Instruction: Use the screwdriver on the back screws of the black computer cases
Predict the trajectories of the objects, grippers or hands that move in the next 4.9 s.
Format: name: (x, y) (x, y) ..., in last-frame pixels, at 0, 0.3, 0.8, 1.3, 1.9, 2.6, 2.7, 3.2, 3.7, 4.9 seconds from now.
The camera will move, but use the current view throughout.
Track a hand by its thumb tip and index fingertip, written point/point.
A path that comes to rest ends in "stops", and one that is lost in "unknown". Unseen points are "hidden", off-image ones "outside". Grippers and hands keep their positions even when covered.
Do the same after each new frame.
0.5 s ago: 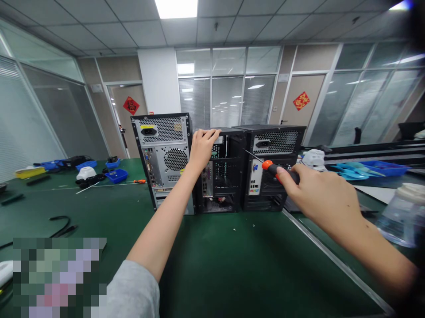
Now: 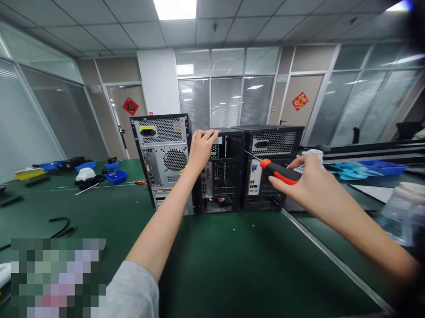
right hand: (269, 179)/(289, 169) (278, 190)/(288, 173) (281, 187)/(290, 176) (280, 178)/(289, 175) (280, 174)/(290, 166) (288, 179)/(289, 173) (288, 179)/(290, 178) (280, 179)/(294, 179) (280, 177)/(297, 180) (274, 173)/(296, 181)

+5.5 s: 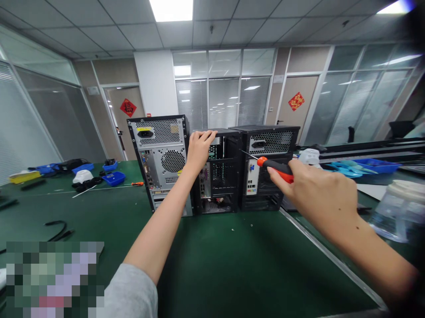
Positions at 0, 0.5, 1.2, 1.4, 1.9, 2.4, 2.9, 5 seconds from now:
right hand: (272, 172)/(290, 180) (273, 170)/(290, 180) (275, 167)/(292, 179) (275, 167)/(293, 178) (278, 180)/(287, 167) (290, 176)/(286, 173) (298, 176)/(278, 160) (278, 177)/(281, 175)

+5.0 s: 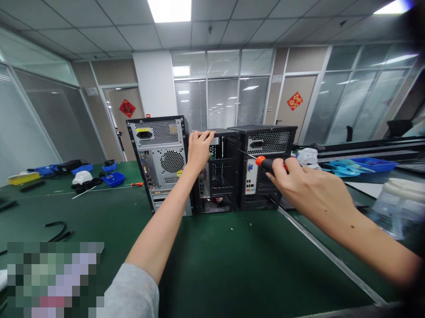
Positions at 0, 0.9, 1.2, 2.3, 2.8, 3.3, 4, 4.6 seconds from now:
right hand: (275, 176)/(278, 174) (266, 172)/(285, 180) (265, 172)/(283, 181) (281, 183)/(279, 169) (293, 176)/(283, 172) (289, 183)/(266, 166) (288, 181)/(269, 170) (289, 177)/(272, 166)

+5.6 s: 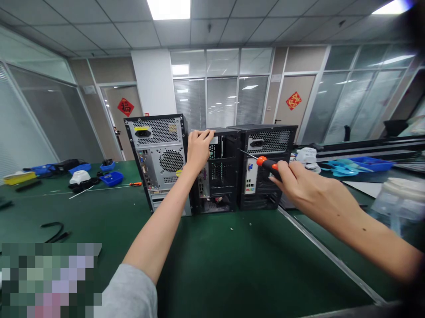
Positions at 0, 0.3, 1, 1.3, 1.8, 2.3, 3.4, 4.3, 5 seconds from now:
right hand: (276, 178)/(283, 170) (271, 180)/(285, 174) (266, 177)/(287, 182) (264, 177)/(284, 184) (266, 171)/(284, 181) (263, 176)/(280, 167) (291, 175)/(284, 160) (294, 174)/(277, 164) (292, 175)/(279, 162)

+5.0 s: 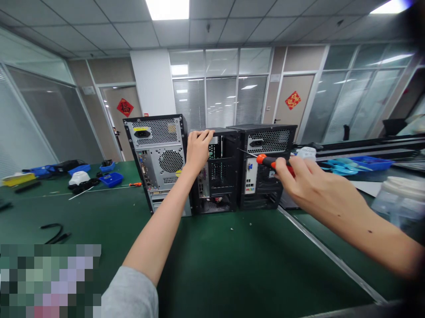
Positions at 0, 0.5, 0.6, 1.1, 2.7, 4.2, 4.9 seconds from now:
red and black screwdriver: (268, 162) (267, 163) (268, 163) (269, 165) (265, 168) stops
right hand: (291, 175)/(279, 162) (282, 178)/(281, 165) (282, 177)/(284, 168) (274, 178)/(288, 174) (268, 170)/(277, 174) (267, 175)/(278, 188) (267, 167)/(281, 177)

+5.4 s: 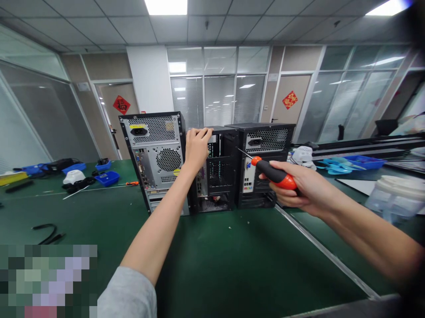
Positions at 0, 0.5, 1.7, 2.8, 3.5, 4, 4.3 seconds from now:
right hand: (270, 161)/(266, 180) (271, 165)/(263, 176) (270, 172)/(258, 172) (270, 164)/(259, 181) (264, 191)/(265, 184) (269, 180)/(265, 165) (268, 175)/(272, 177)

